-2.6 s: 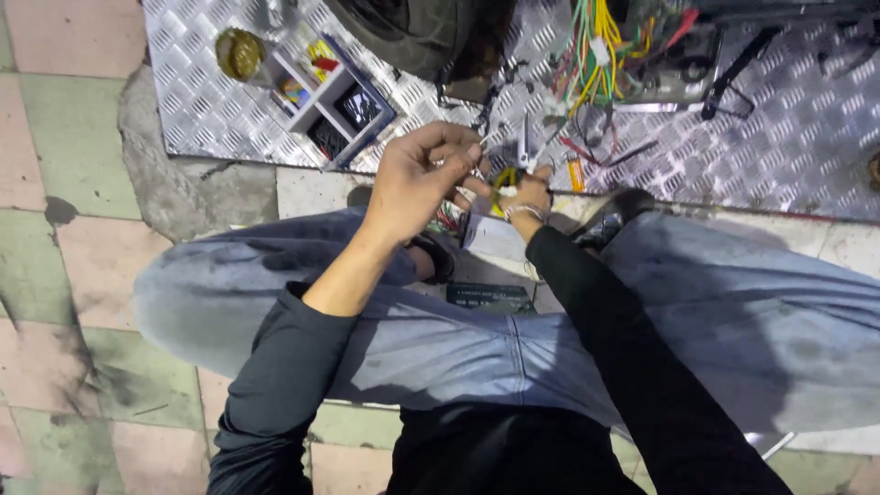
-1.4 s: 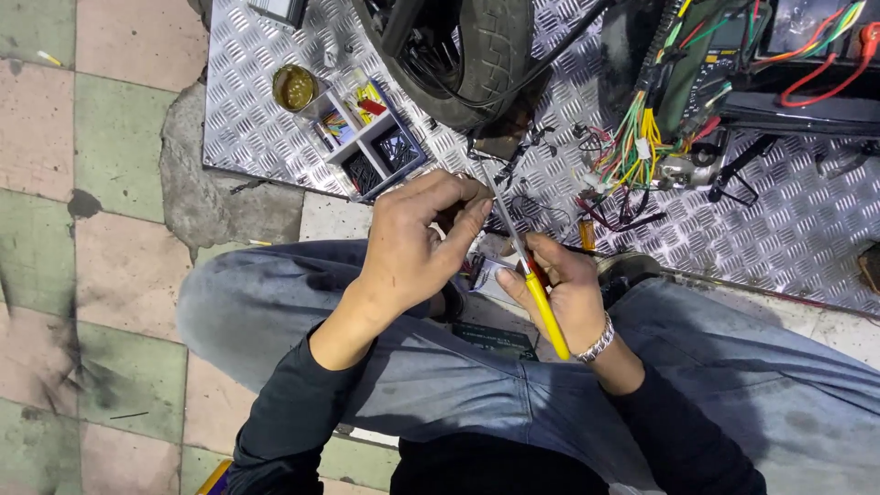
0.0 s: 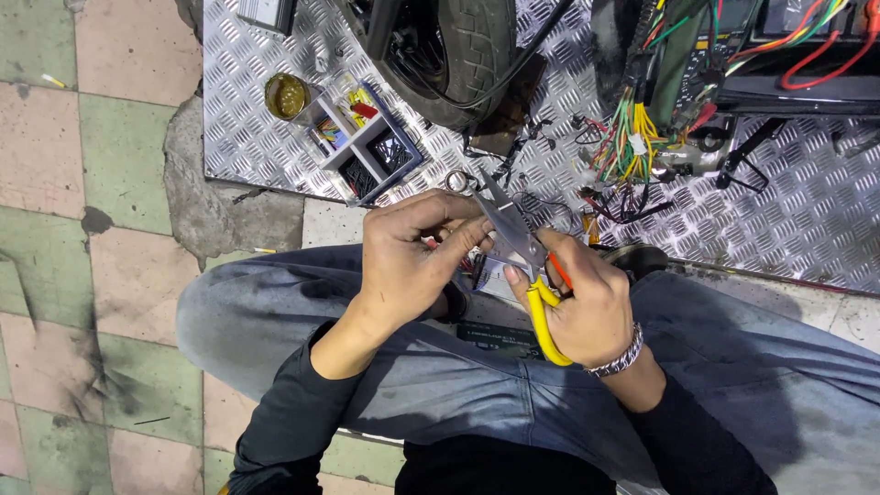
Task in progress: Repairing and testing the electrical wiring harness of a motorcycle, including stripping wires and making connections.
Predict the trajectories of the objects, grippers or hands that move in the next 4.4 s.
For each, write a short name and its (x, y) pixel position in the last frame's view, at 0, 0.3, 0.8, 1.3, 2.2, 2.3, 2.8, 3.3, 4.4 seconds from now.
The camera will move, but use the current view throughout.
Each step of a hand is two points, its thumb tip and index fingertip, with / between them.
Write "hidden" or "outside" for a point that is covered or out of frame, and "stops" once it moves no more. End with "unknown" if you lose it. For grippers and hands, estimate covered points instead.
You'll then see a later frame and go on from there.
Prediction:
scissors with yellow and red handles: (532, 264) (535, 265) (537, 264) (550, 271) (540, 268) (520, 233) (520, 208) stops
short white wire with connector: (500, 210) (505, 211) (509, 216) (497, 248) (488, 258) (486, 252) (472, 224) (484, 261) (467, 232)
left hand: (496, 222)/(490, 212) (497, 224)/(490, 214) (500, 226)/(490, 225) (493, 243)/(496, 246) (490, 243)/(501, 232) (483, 225)/(496, 210) (475, 223)/(474, 216) (494, 257)/(493, 245) (379, 161)/(379, 163)
right hand: (509, 265)/(537, 235) (509, 271)/(537, 236) (518, 263)/(540, 241) (528, 264)/(550, 238) (532, 269)/(517, 275) (512, 246)/(519, 232) (470, 235)/(457, 231) (469, 284)/(491, 272) (466, 244)/(476, 239)

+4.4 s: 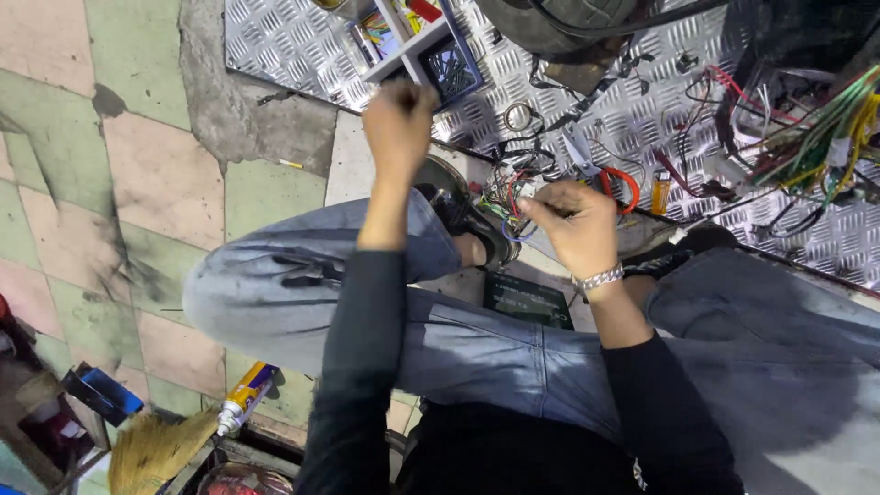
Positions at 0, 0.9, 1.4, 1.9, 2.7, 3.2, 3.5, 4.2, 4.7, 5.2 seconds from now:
short white wire with connector: (525, 194) (539, 184) (573, 227) (576, 219) (591, 223) (590, 248) (589, 237) (764, 215) hidden hidden
black heat-shrink sleeve: hidden hidden (564, 163) (568, 169) (583, 204) (592, 222) (591, 217) hidden hidden hidden
left hand: (434, 98)/(433, 101) (415, 55)/(417, 49) (564, 167)/(560, 140) (571, 173)/(567, 149) (585, 189)/(580, 149) (595, 224)/(599, 181) (593, 218)/(591, 205) outside unknown
right hand: (522, 208)/(535, 203) (537, 198)/(541, 185) (566, 234)/(574, 230) (578, 230)/(586, 226) (586, 228)/(592, 220) (592, 229)/(602, 203) (576, 227)/(575, 203) (784, 236)/(798, 210) unknown

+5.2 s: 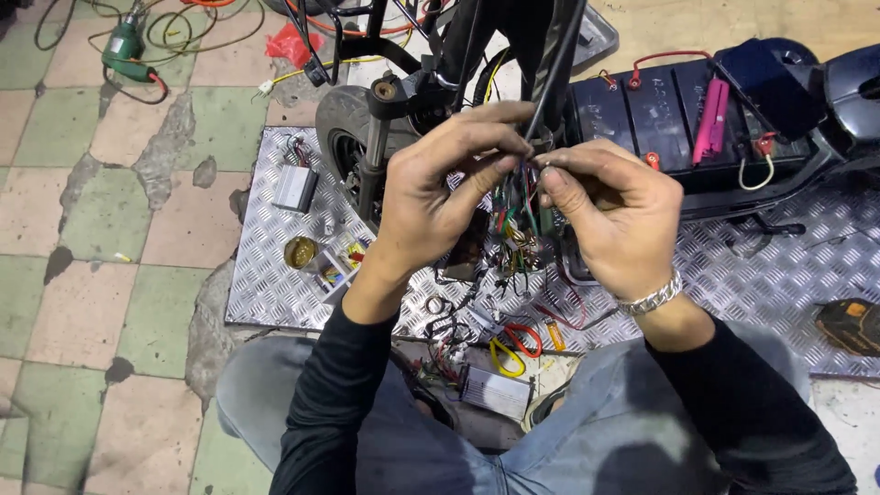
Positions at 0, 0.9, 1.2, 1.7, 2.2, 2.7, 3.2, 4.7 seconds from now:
short white wire with connector: (533, 166) (531, 168) (529, 173) (526, 177) (523, 179) (525, 192) (522, 189) (538, 184)
black sheathed harness cable: (546, 89) (509, 88) (506, 88) (499, 85) (492, 84) (489, 91) (495, 88) (476, 94)
left hand: (512, 168)/(520, 149) (518, 179)/(520, 164) (520, 181)/(522, 161) (519, 184)/(519, 168) (515, 183)/(517, 168) (521, 188)/(522, 165) (516, 185)/(517, 170) (522, 196)/(533, 178)

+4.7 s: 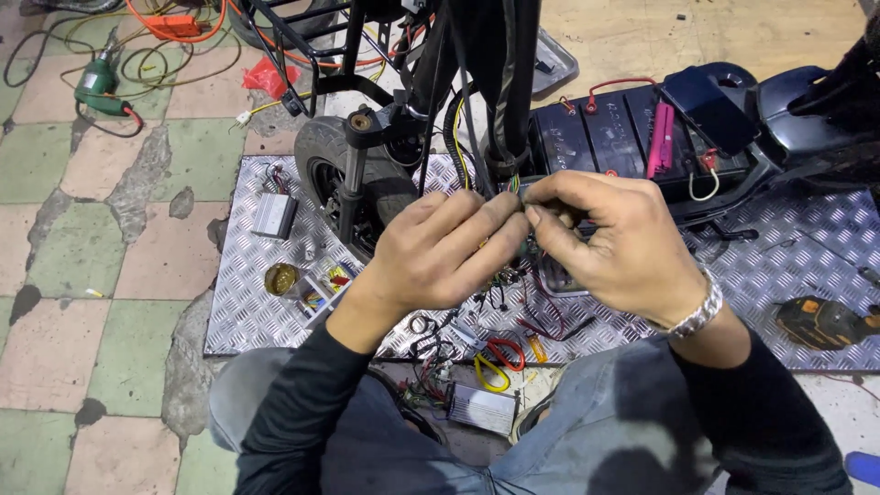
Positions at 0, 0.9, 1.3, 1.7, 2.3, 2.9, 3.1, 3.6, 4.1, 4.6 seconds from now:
short white wire with connector: (525, 210) (518, 202) (513, 215) (504, 215) (512, 204) (508, 207) (510, 208) (504, 201) (487, 209) (471, 201)
black sheathed harness cable: (470, 131) (505, 113) (458, 98) (450, 104) (463, 106) (479, 95) (467, 98) (452, 99) (426, 97) (447, 107)
left hand: (510, 220)/(519, 204) (501, 204)/(511, 177) (502, 226)/(500, 186) (495, 214)/(507, 192) (495, 231)/(515, 216) (493, 200)/(464, 154) (499, 199)/(466, 154) (483, 200)/(494, 154) (455, 196)/(469, 187) (462, 205)/(462, 195)
right hand: (537, 220)/(531, 200) (528, 219)/(522, 201) (521, 219)/(514, 209) (517, 219)/(511, 212) (517, 205)/(512, 206) (492, 213)/(501, 182) (493, 213)/(499, 195) (494, 200)/(500, 196) (481, 223)/(479, 203) (475, 202)/(474, 203)

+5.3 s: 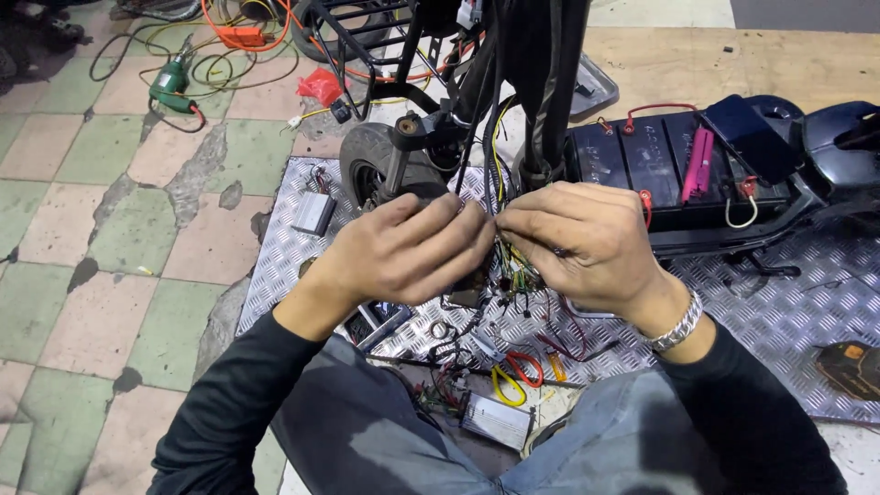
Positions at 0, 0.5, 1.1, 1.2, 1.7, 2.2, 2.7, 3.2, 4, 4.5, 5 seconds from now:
short white wire with connector: (498, 228) (490, 230) (486, 234) (489, 233) (489, 234) (510, 249) (527, 283) (536, 299) (551, 308) (547, 318) (550, 324)
black heat-shrink sleeve: hidden hidden hidden hidden hidden hidden (523, 273) (540, 293) (554, 313) (552, 316) (557, 321)
black sheathed harness cable: (490, 138) (483, 150) (484, 164) (491, 163) (491, 165) (508, 175) (545, 197) (558, 213) (578, 224) (583, 223) (583, 230)
left hand: (480, 240)/(488, 227) (482, 239)/(483, 227) (481, 240)/(480, 244) (483, 240)/(480, 235) (481, 244)/(490, 235) (495, 249)/(499, 244) (513, 262)/(522, 272) (539, 284)/(540, 281) (548, 314)/(546, 296) stops
right hand: (511, 220)/(505, 225) (509, 233)/(497, 227) (508, 245)/(499, 232) (509, 240)/(501, 230) (505, 241)/(497, 237) (517, 251)/(514, 252) (535, 288)/(528, 291) (536, 304)/(534, 308) (548, 328)/(542, 323) (543, 340)/(541, 336) (543, 348)/(540, 346)

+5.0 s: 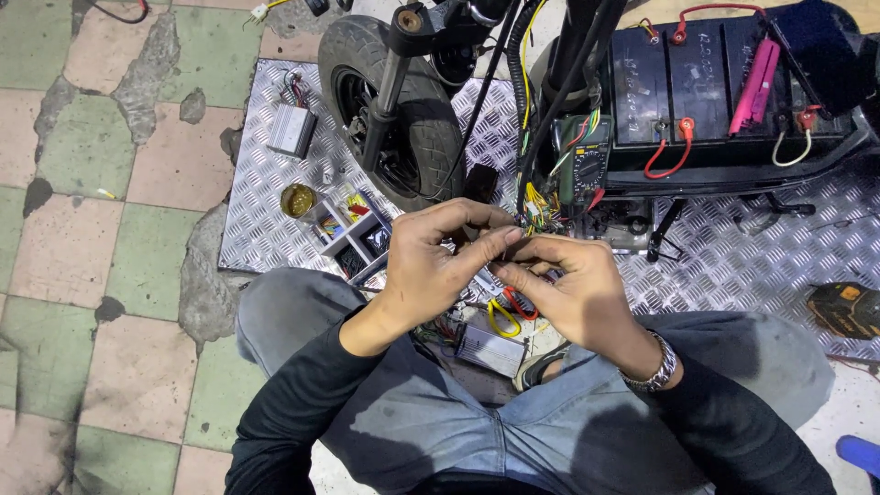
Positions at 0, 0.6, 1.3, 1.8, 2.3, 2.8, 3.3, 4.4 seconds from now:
short white wire with connector: (512, 246) (530, 233) (502, 206) (481, 188) (486, 189) (487, 195) (486, 196) (493, 198)
black heat-shrink sleeve: (520, 242) (539, 219) (512, 190) (494, 171) (502, 170) (503, 172) (503, 176) (510, 178)
orange lighter: hidden hidden hidden (499, 337) (510, 191) (513, 179) (514, 183) (506, 190)
black sheathed harness cable: (543, 121) (553, 180) (519, 175) (514, 140) (533, 109) (534, 103) (534, 105) (545, 105)
left hand: (512, 233)/(509, 225) (526, 240)/(518, 215) (493, 227)/(497, 210) (472, 215)/(475, 198) (475, 217)/(475, 203) (474, 221)/(478, 207) (475, 223)/(478, 211) (480, 222)/(483, 216)
right hand: (506, 270)/(503, 267) (520, 271)/(515, 247) (581, 304)/(584, 291) (512, 345)/(514, 340) (513, 191)/(551, 206) (519, 179)/(551, 186) (521, 185)/(552, 191) (515, 199)/(550, 200)

